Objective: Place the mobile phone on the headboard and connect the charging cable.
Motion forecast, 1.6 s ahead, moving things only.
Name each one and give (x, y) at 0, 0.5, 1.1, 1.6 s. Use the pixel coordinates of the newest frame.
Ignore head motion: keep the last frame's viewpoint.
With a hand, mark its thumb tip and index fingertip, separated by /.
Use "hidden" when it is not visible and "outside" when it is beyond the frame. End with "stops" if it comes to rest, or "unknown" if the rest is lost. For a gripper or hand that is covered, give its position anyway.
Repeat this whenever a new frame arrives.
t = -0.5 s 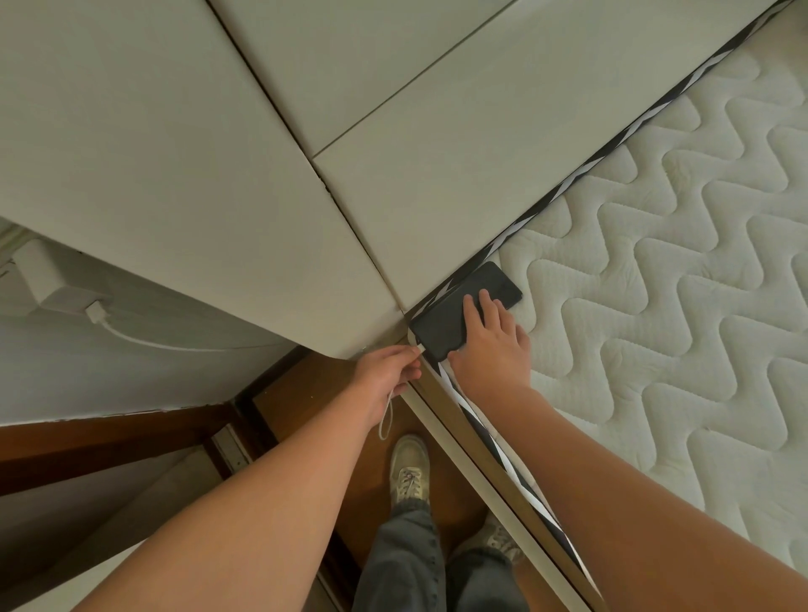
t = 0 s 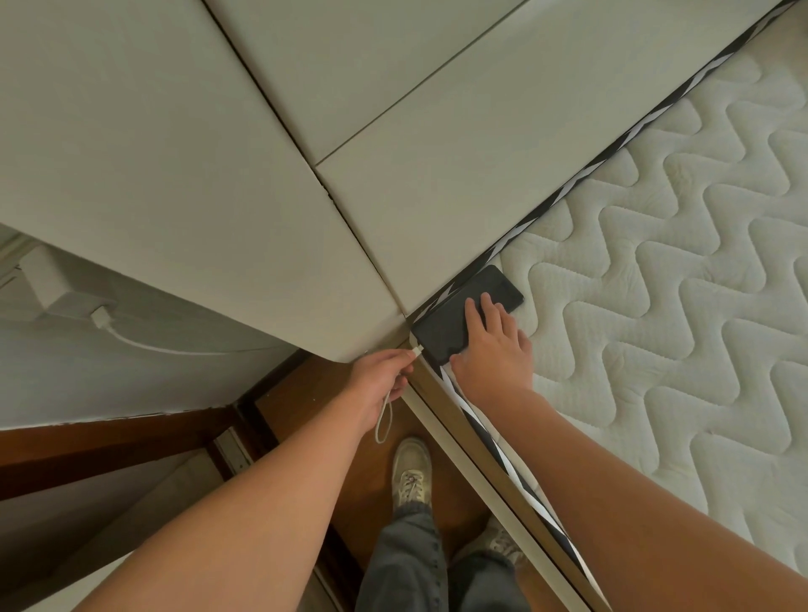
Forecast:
left hand: (412, 357)/(415, 356) (415, 354)/(417, 353) (417, 353)/(419, 353) (388, 333)/(394, 331)
right hand: (456, 348)/(473, 295) (453, 352)/(473, 297) (457, 351)/(471, 295) (455, 311)/(467, 280)

